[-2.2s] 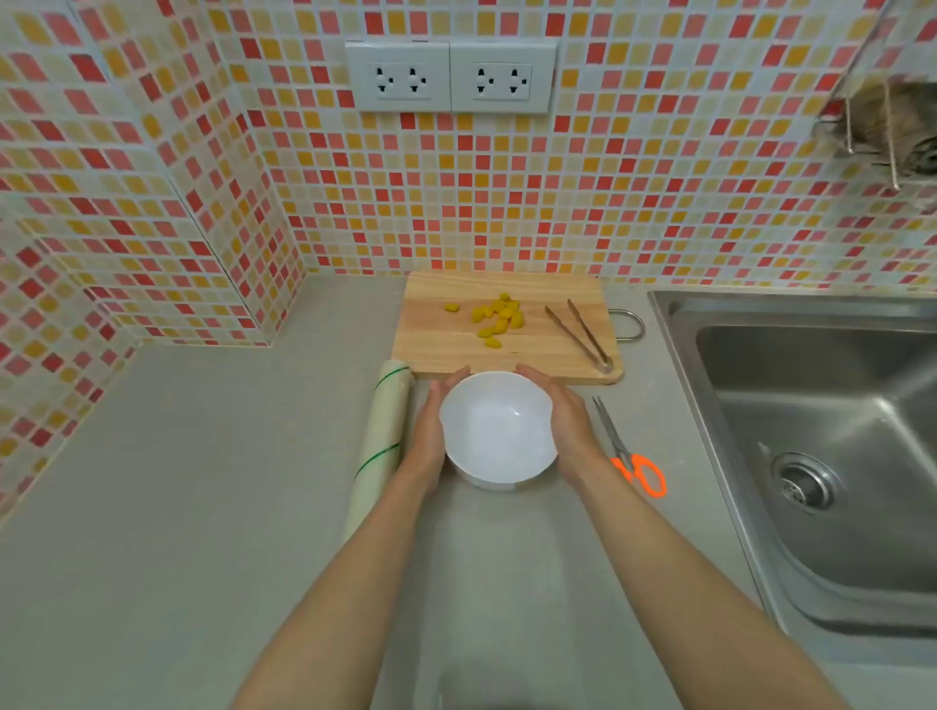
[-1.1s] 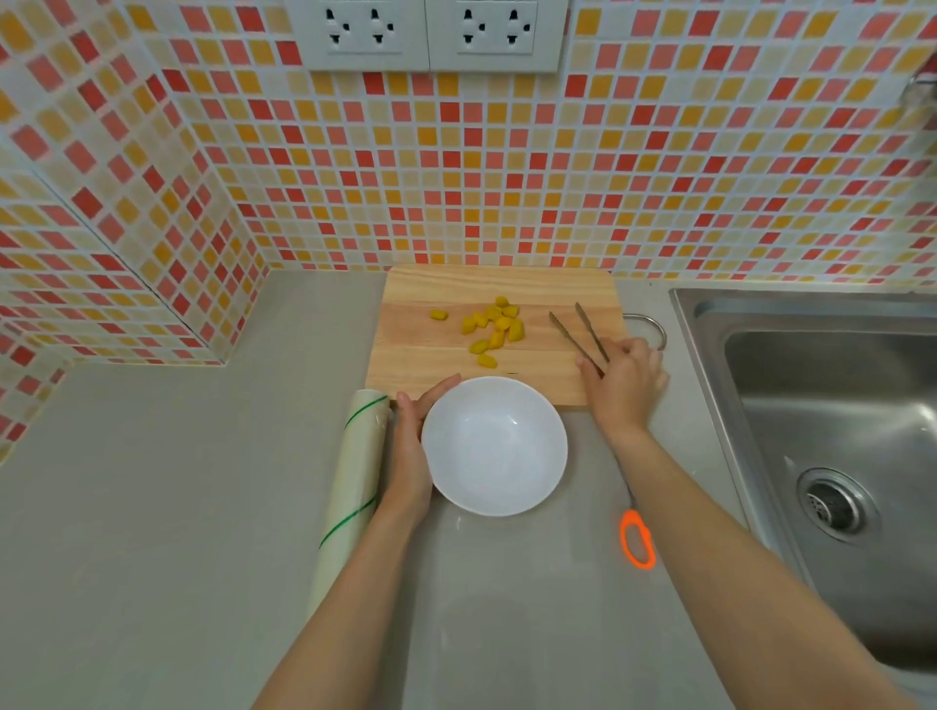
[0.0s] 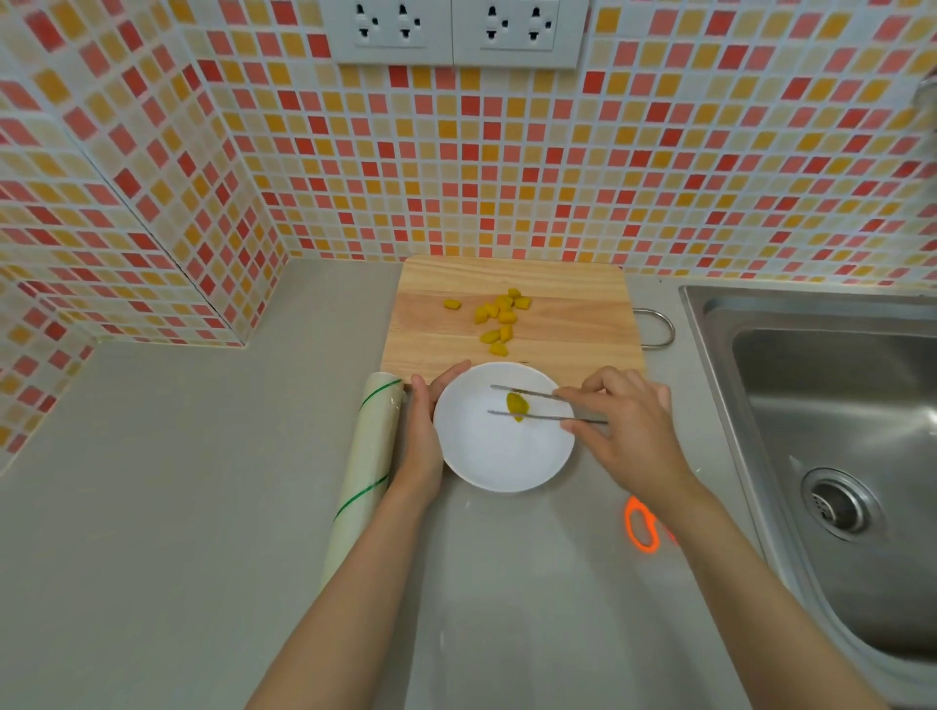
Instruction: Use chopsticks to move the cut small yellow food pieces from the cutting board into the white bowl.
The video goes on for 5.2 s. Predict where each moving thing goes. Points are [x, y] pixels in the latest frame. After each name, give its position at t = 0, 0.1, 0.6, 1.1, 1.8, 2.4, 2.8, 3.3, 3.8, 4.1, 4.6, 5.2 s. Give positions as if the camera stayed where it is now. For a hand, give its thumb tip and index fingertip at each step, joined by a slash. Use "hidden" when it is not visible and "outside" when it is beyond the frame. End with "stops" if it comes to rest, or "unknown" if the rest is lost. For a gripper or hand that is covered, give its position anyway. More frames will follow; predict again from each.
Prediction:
metal tongs: [556, 408] [560, 392] [546, 344] [553, 419] [541, 325] [559, 372] [574, 381] [534, 346] [530, 341] [539, 345] [554, 414] [519, 321]
yellow food piece: [517, 404] [508, 459] stops
yellow food piece: [505, 332] [505, 332] [510, 331] [507, 412] [495, 412] stops
yellow food piece: hidden hidden hidden hidden hidden [517, 349] [540, 428] stops
yellow food piece: hidden hidden hidden hidden hidden [508, 344] [508, 451] stops
yellow food piece: hidden hidden hidden hidden hidden hidden hidden hidden hidden [498, 329] [484, 413] [478, 434]
yellow food piece: hidden hidden hidden hidden hidden hidden hidden hidden hidden [501, 339] [501, 429] [479, 465]
right hand: [563, 418]/[554, 391] [562, 407]/[556, 374] [548, 353]/[547, 335] [559, 431]/[551, 405] [539, 334]/[542, 315] [564, 387]/[558, 365] [571, 399]/[573, 361] [529, 357]/[536, 331] [530, 348]/[531, 327] [542, 352]/[537, 341] [558, 425]/[548, 396] [517, 329]/[523, 306]

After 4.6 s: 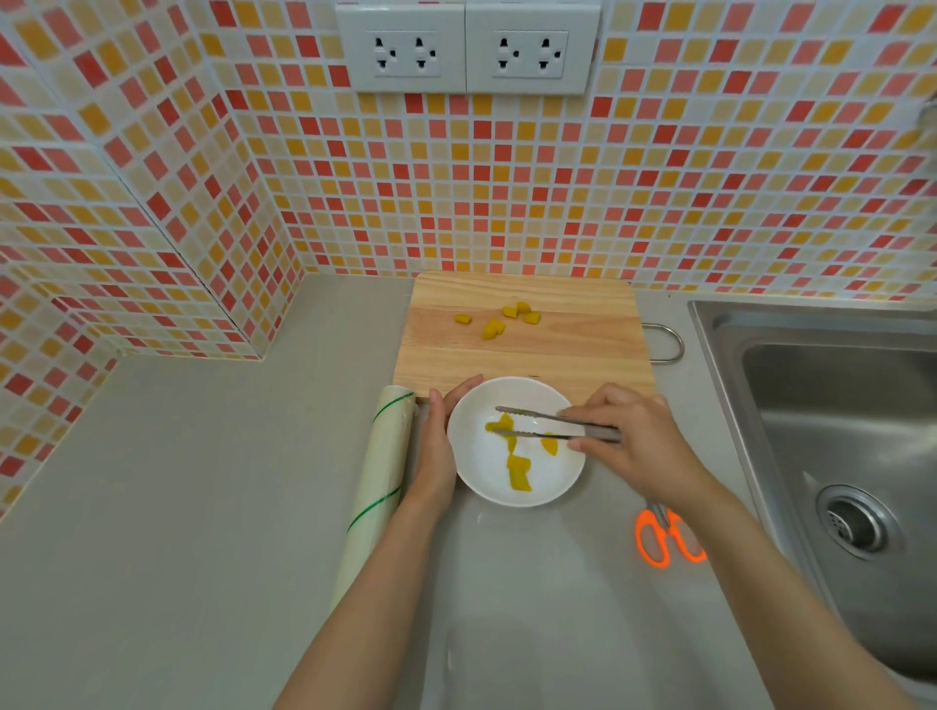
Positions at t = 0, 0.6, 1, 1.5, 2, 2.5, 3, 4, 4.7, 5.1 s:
metal tongs: [564, 427] [529, 336] [549, 339] [589, 423] [555, 346] [561, 358] [597, 378] [587, 339] [578, 353] [543, 320]
yellow food piece: [495, 426] [489, 447] stops
yellow food piece: [511, 442] [489, 478] stops
yellow food piece: [496, 326] [496, 326] [508, 325] [536, 439] [529, 448] stops
yellow food piece: [489, 332] [489, 332] [489, 332] [489, 332] [489, 332] [511, 341] [524, 421] stops
yellow food piece: [531, 316] [531, 316] [531, 316] [531, 316] [531, 316] [531, 316] [531, 316] [544, 320] [527, 431] [527, 431]
yellow food piece: [523, 307] [523, 307] [523, 307] [523, 307] [523, 307] [523, 307] [523, 307] [532, 312] [509, 448] [509, 448]
right hand: [568, 439]/[558, 410] [527, 344]/[533, 321] [552, 342]/[548, 330] [588, 436]/[582, 396] [551, 355]/[551, 330] [561, 369]/[560, 352] [593, 393]/[593, 360] [583, 346]/[581, 325] [573, 364]/[574, 332] [547, 322]/[549, 308]

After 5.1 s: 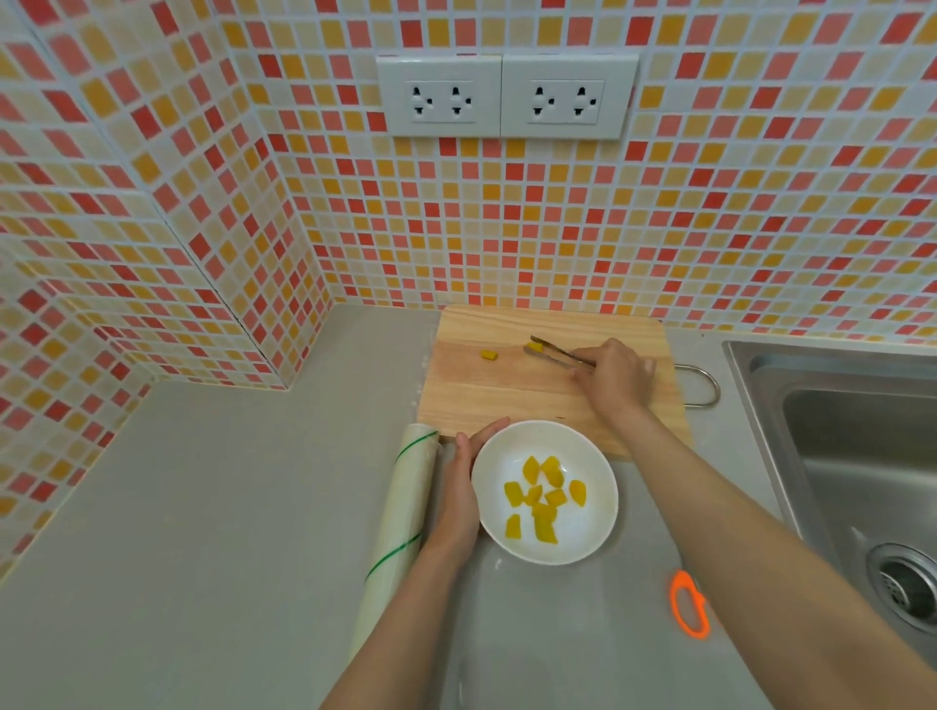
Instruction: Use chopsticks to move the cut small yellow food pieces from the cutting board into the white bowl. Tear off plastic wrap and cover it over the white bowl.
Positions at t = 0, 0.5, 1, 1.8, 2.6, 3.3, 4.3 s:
metal tongs: [571, 359] [611, 433] [610, 401] [538, 363] [597, 412] [627, 394] [640, 403]
green-striped plastic wrap roll: [395, 546] [395, 546] [395, 546] [395, 546] [395, 546] [395, 546] [384, 597]
yellow food piece: [536, 345] [549, 435] [568, 528] stops
yellow food piece: [489, 354] [489, 354] [489, 354] [487, 356] [518, 506] stops
left hand: [465, 431]/[510, 426] [466, 430]/[514, 427] [464, 430]/[512, 425] [466, 433]/[511, 428] [468, 430]/[514, 427] [469, 428]/[514, 426] [369, 554]/[374, 509]
right hand: [575, 361]/[577, 346] [614, 443]/[601, 421] [603, 415]/[597, 378] [538, 365]/[529, 356] [590, 424]/[583, 388] [621, 407]/[640, 386] [387, 573]/[398, 541]

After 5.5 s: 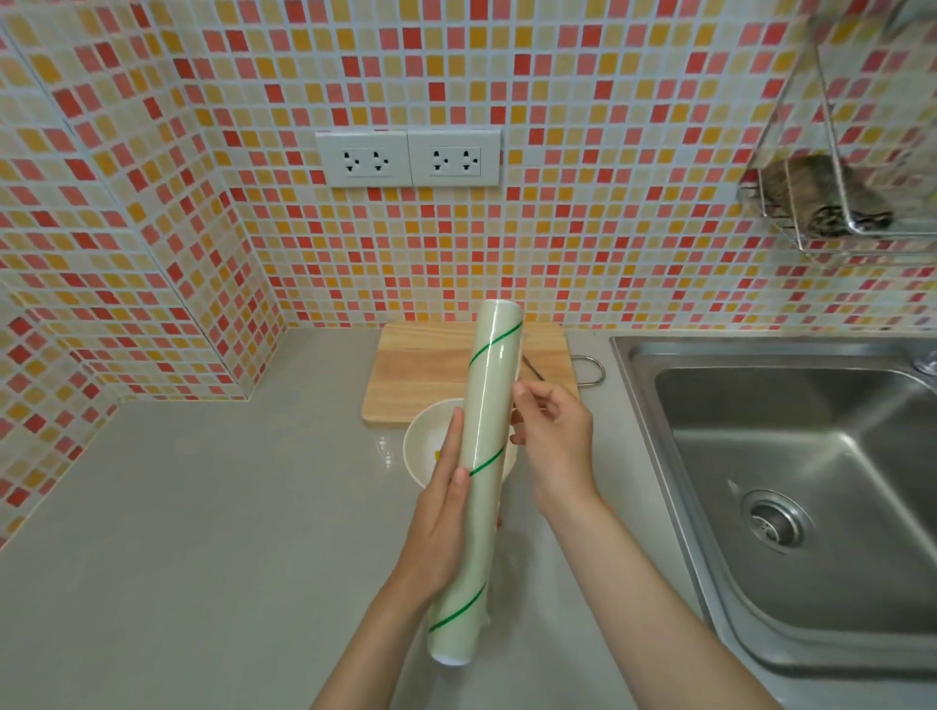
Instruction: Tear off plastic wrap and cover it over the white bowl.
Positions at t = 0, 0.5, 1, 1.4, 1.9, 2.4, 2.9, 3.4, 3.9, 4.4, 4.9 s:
green-striped plastic wrap roll: [480, 466] [483, 439] [477, 406] [465, 407] [447, 409] [429, 401] [438, 424] [432, 427] [412, 430] [392, 433] [374, 443]
clear plastic wrap sheet: hidden [524, 363] [517, 342] [491, 393] [471, 406] [469, 397] [484, 426] [498, 410] [486, 419] [481, 427] [467, 438]
left hand: [473, 462]/[463, 405] [475, 432]/[467, 379] [475, 392]/[446, 338] [473, 391]/[435, 331] [454, 389]/[418, 337] [438, 387]/[381, 340] [466, 407]/[414, 340] [459, 405]/[407, 338] [425, 392]/[388, 337] [411, 406]/[378, 349] [392, 400]/[364, 355]
right hand: [515, 384]/[509, 384] [540, 356]/[532, 362] [527, 328]/[514, 340] [492, 356]/[486, 366] [464, 382]/[465, 383] [476, 364]/[479, 372] [489, 338]/[480, 348] [527, 313]/[525, 324] [532, 337]/[531, 343] [544, 348]/[539, 356] [538, 377]/[533, 384]

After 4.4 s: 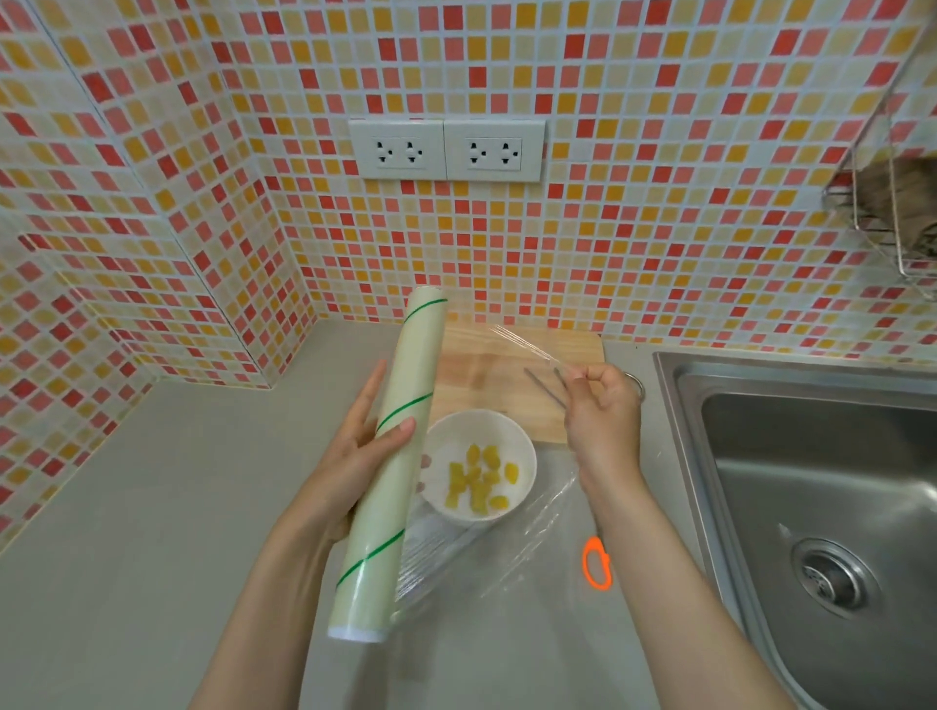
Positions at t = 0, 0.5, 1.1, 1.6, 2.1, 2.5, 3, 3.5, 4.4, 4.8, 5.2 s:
green-striped plastic wrap roll: [397, 449] [380, 455] [387, 475] [391, 473] [395, 476] [393, 476] [396, 474] [395, 474] [400, 475] [397, 476] [389, 475]
clear plastic wrap sheet: [492, 454] [479, 459] [476, 470] [478, 474] [477, 477] [478, 477] [478, 475] [478, 475] [473, 474] stops
left hand: [417, 424]/[390, 356] [403, 411]/[377, 361] [394, 433]/[395, 399] [409, 435]/[406, 403] [413, 443]/[409, 407] [410, 441]/[406, 408] [414, 440]/[410, 410] [413, 440]/[406, 410] [423, 442]/[416, 409] [418, 440]/[414, 408] [398, 448]/[402, 402]
right hand: [572, 368]/[566, 378] [565, 397]/[558, 404] [558, 433]/[548, 434] [542, 438]/[543, 441] [532, 431]/[536, 449] [552, 444]/[547, 435] [506, 386]/[480, 399] [581, 397]/[554, 397] [545, 455]/[519, 445] [538, 445]/[533, 426] [542, 460]/[525, 445]

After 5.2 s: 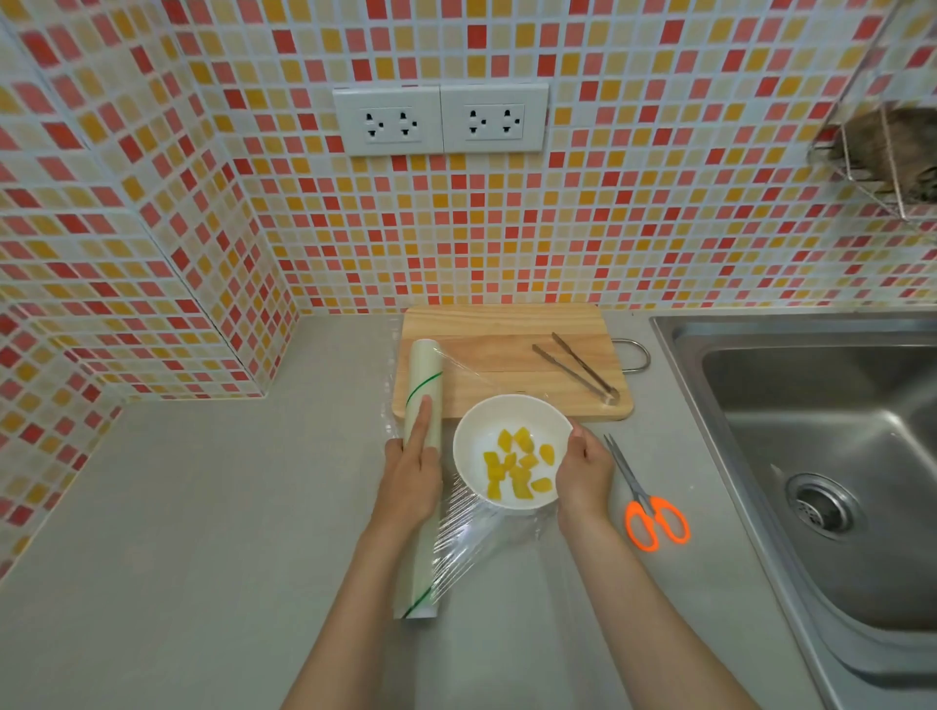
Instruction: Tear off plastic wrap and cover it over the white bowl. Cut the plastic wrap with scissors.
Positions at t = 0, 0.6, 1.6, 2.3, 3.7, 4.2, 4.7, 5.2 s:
white bowl: [514, 452] [519, 458] [479, 464] stops
green-striped plastic wrap roll: [422, 470] [417, 477] [413, 474] [414, 478] [389, 489] [383, 490] [379, 486] [374, 486]
clear plastic wrap sheet: [502, 463] [502, 470] [445, 475] stops
orange-handled scissors: [644, 499] [644, 499] [624, 651] [451, 596] [408, 513] [401, 481] [393, 454] [388, 428]
left hand: [426, 442]/[424, 393] [440, 451]/[397, 401] [400, 455]/[387, 421] [399, 461]/[398, 431] [372, 474]/[387, 444] [368, 477]/[384, 443] [361, 471]/[367, 438] [358, 467]/[341, 418]
right hand: [574, 434]/[552, 421] [590, 431]/[568, 431] [634, 682]/[632, 700] [419, 608]/[446, 613] [380, 488]/[413, 543] [377, 453]/[399, 491] [370, 425]/[392, 465] [371, 391]/[388, 441]

